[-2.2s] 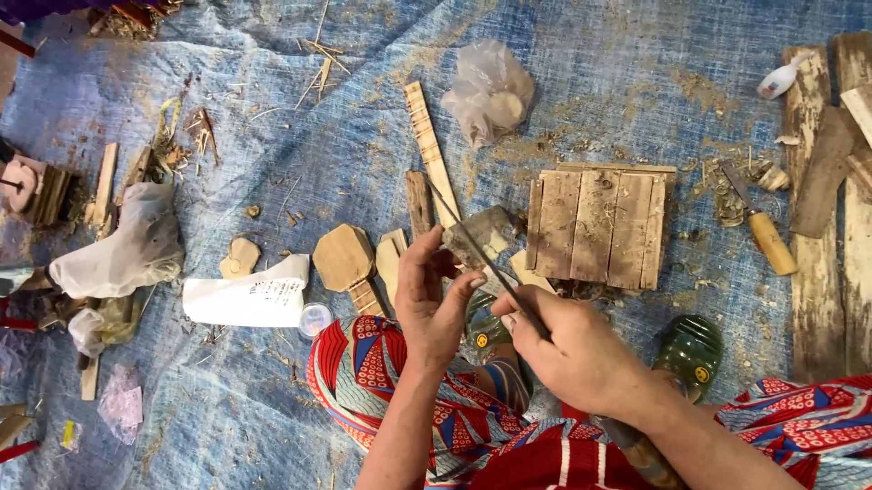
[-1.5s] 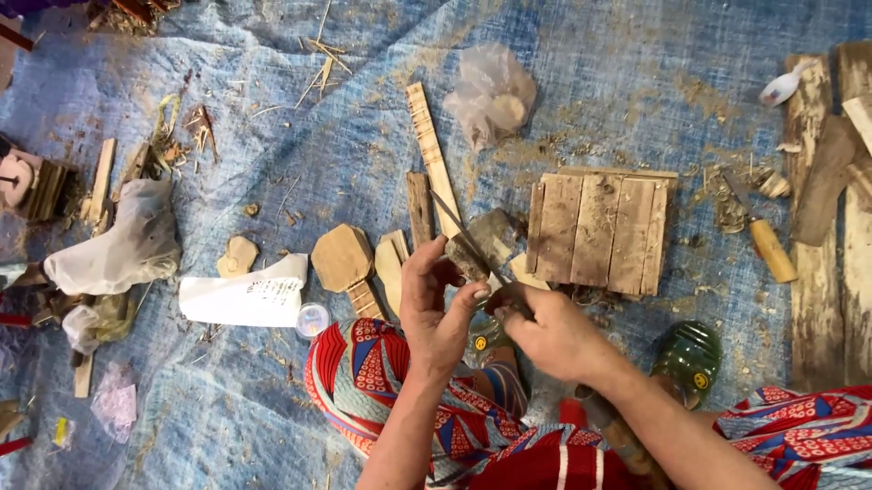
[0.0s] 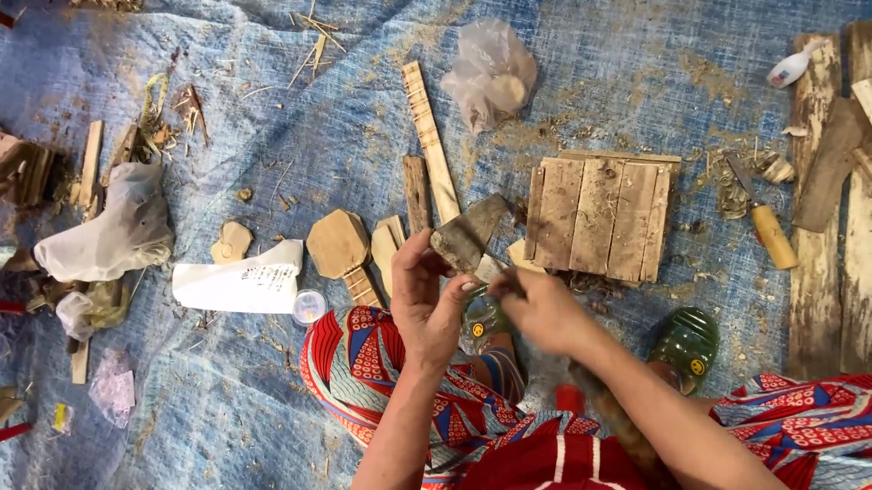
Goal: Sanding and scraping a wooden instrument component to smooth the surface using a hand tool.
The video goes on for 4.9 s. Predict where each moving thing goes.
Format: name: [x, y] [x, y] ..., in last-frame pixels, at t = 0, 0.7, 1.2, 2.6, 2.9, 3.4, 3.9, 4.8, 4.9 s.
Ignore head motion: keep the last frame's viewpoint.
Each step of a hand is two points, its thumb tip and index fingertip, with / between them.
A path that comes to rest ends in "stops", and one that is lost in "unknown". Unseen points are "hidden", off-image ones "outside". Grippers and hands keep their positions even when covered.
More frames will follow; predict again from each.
hooked billhook knife with wooden handle: [514, 283] [553, 282] [563, 283] [547, 267] stops
tapered weathered wooden piece: [469, 234] [514, 248] [521, 253] [510, 240] [509, 238] [519, 228] [521, 226] stops
left hand: [477, 275]/[431, 231] [539, 280]/[493, 224] [548, 279]/[503, 223] [530, 265]/[490, 208] [529, 271]/[487, 208] [528, 243]/[498, 188] [522, 251]/[502, 193] [520, 253]/[510, 194] [520, 254]/[510, 194]
right hand: [507, 306]/[492, 304] [573, 288]/[532, 253] [576, 278]/[546, 248] [553, 265]/[523, 229] [548, 269]/[519, 232] [549, 266]/[524, 228] [547, 270]/[516, 226] stops

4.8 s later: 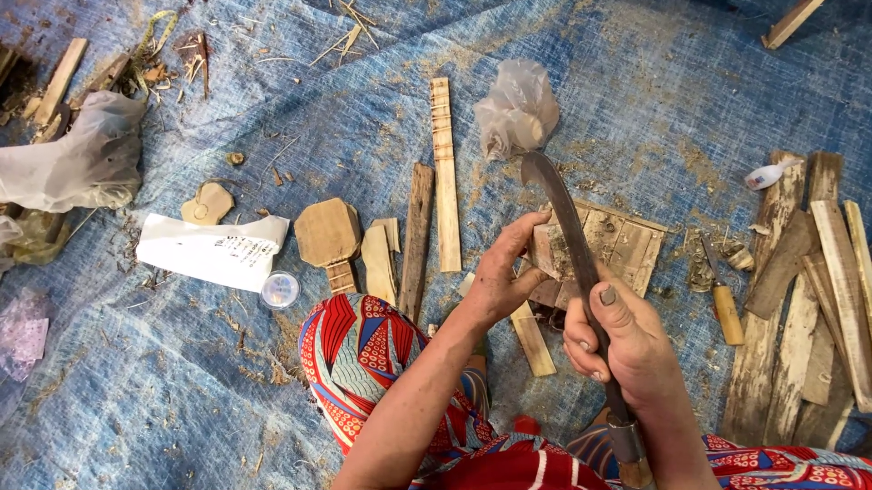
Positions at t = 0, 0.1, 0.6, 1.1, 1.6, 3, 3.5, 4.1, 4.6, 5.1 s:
hooked billhook knife with wooden handle: [589, 283] [588, 283] [576, 280] [588, 285] [579, 280] [601, 291] [611, 298] [598, 280] [607, 309] [610, 315]
left hand: [533, 276]/[544, 218] [533, 276]/[544, 218] [534, 269]/[539, 214] [552, 268]/[543, 209] [550, 266]/[538, 209] [545, 264]/[541, 207] [537, 266]/[537, 209] [526, 267]/[525, 218] [531, 263]/[529, 214] [533, 263]/[530, 215]
right hand: [603, 286]/[565, 247] [600, 288]/[566, 247] [590, 286]/[556, 245] [602, 284]/[568, 243] [600, 279]/[561, 240] [619, 287]/[571, 248] [629, 295]/[575, 286] [609, 279]/[577, 249] [571, 319]/[560, 279] [569, 329]/[580, 313]

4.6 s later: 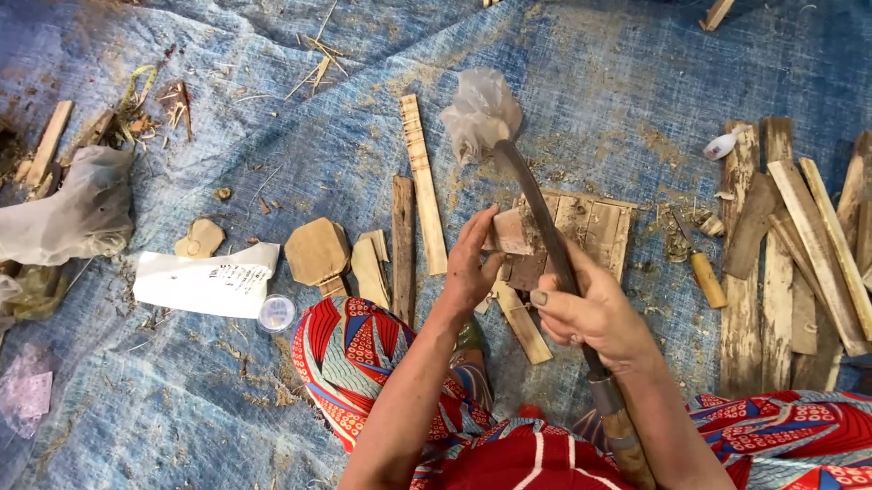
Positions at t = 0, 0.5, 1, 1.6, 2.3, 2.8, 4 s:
hooked billhook knife with wooden handle: [567, 279] [567, 283] [556, 289] [524, 283] [521, 293] [525, 295] [521, 286]
tapered weathered wooden piece: [514, 231] [515, 235] [513, 246] [491, 241] [492, 224] stops
left hand: [507, 254]/[497, 207] [508, 253]/[497, 206] [506, 249]/[490, 207] [504, 272]/[463, 211] [480, 262]/[451, 214] stops
right hand: [534, 293]/[521, 258] [533, 303]/[539, 286] [526, 315]/[521, 249] [511, 303]/[503, 243] [510, 311]/[493, 302] [508, 313]/[495, 308] [507, 305]/[499, 303]

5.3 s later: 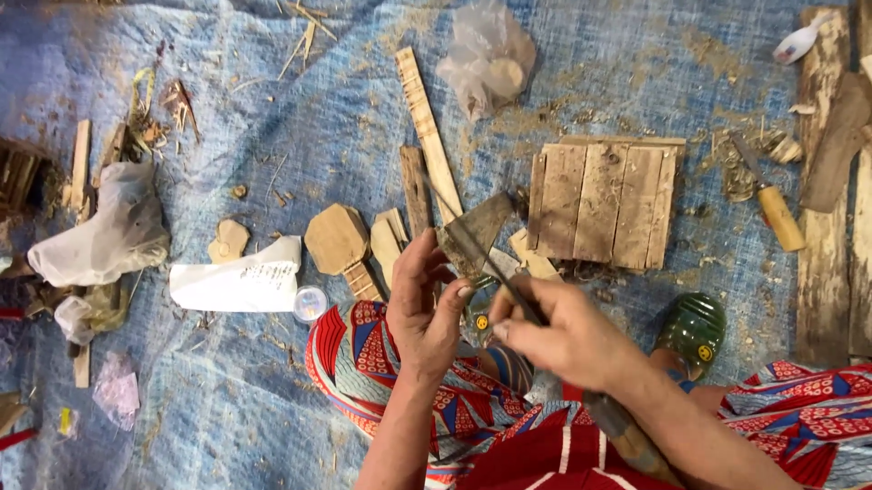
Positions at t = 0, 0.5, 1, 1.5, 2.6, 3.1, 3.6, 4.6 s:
hooked billhook knife with wooden handle: [526, 306] [528, 306] [510, 322] [501, 327] [508, 333] [555, 313] [514, 327] [493, 338]
tapered weathered wooden piece: [473, 235] [464, 248] [471, 245] [467, 242] [467, 247] [464, 250] [464, 250] [450, 258]
left hand: [469, 280]/[427, 231] [438, 286]/[397, 236] [431, 279]/[421, 257] [425, 278]/[415, 260] [490, 275]/[446, 226] [492, 258]/[451, 217] [464, 288]/[405, 237] [430, 301]/[387, 254]
right hand: [505, 325]/[492, 318] [511, 330]/[491, 320] [498, 348]/[484, 339] [491, 357]/[488, 350] [492, 357]/[485, 351] [533, 349]/[527, 342] [507, 352]/[499, 344] [483, 365]/[487, 362]

